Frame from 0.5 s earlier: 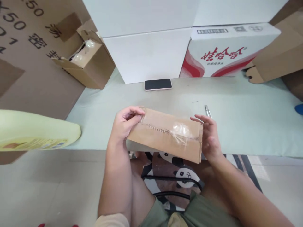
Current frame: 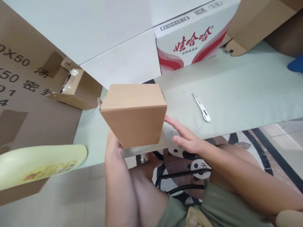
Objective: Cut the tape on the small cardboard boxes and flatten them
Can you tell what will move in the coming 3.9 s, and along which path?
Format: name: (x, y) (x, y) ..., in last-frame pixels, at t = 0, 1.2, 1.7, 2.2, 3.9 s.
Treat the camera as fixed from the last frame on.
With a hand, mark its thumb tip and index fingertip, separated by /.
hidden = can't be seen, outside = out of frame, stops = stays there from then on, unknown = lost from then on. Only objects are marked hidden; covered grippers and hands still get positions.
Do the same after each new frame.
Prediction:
small brown cardboard box: (134, 115) (146, 119) (148, 122) (150, 124) (150, 121)
white utility knife: (202, 108) (192, 110) (191, 111) (187, 112) (180, 115)
left hand: (121, 122)/(122, 121) (125, 123)/(138, 116) unknown
right hand: (172, 139)/(161, 118) (195, 114)/(186, 116) (193, 115)/(181, 110) (192, 115)/(179, 108) (184, 121)/(174, 114)

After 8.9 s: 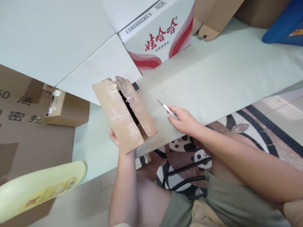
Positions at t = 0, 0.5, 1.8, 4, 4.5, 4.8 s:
small brown cardboard box: hidden (127, 110) (147, 106) (159, 140) (148, 129) (140, 121)
white utility knife: (169, 112) (162, 110) stops
right hand: (169, 117)/(162, 111) (164, 125)/(154, 118) (157, 130)/(155, 112) (164, 117)/(163, 117) (170, 99)/(170, 105) (170, 110)/(168, 110)

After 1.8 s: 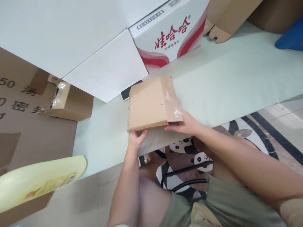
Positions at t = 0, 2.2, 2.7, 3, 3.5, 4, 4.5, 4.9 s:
small brown cardboard box: (152, 104) (162, 140) (151, 128) (144, 119) (144, 111) outside (207, 23) (207, 23)
right hand: (164, 129)/(162, 111) (170, 117)/(169, 116) (179, 98)/(177, 105) (179, 110)/(175, 110) (173, 114)/(177, 117) outside (226, 22)/(225, 20) (145, 83)/(144, 81)

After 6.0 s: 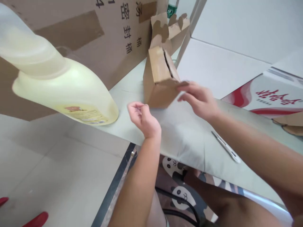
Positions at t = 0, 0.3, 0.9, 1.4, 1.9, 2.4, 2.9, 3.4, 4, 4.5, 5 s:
small brown cardboard box: (161, 79) (208, 143) (212, 140) (212, 137) (204, 137) (214, 118) (233, 133) (214, 136) (185, 121) (184, 128) (182, 134)
white utility knife: (227, 147) hidden hidden hidden hidden hidden hidden hidden (228, 143) (265, 149) (259, 147)
left hand: (145, 106)/(142, 108) (184, 103)/(182, 100) (209, 109)/(205, 110) (207, 111)/(197, 107) (197, 114)/(205, 115) (189, 106)/(190, 109) (230, 145)/(223, 131) (212, 128)/(212, 129) (202, 112)/(208, 115) unknown
right hand: (181, 94)/(178, 98) (256, 173)/(275, 182) (261, 180)/(265, 184) (246, 163)/(272, 156) (261, 165)/(257, 156) (272, 175)/(274, 157) unknown

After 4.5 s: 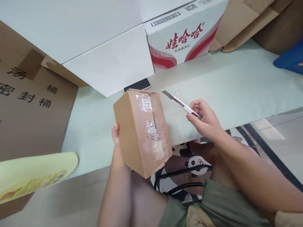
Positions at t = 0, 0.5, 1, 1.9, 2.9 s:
small brown cardboard box: (141, 125) (146, 129) (147, 127) (149, 126) (133, 118)
white utility knife: (183, 106) (178, 108) (175, 108) (176, 113) (174, 117)
right hand: (187, 114)/(189, 112) (187, 116)/(178, 109) (183, 117)/(175, 108) (183, 119)/(173, 111) (181, 124)/(171, 116)

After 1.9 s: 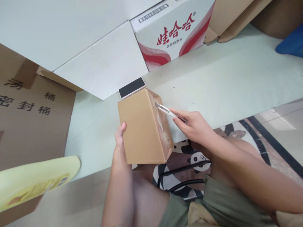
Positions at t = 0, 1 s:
small brown cardboard box: (144, 127) (128, 120)
white utility knife: (169, 113) (166, 118)
left hand: (124, 123)/(135, 121) (105, 125)/(116, 118)
right hand: (176, 119)/(167, 111) (174, 124)/(164, 116)

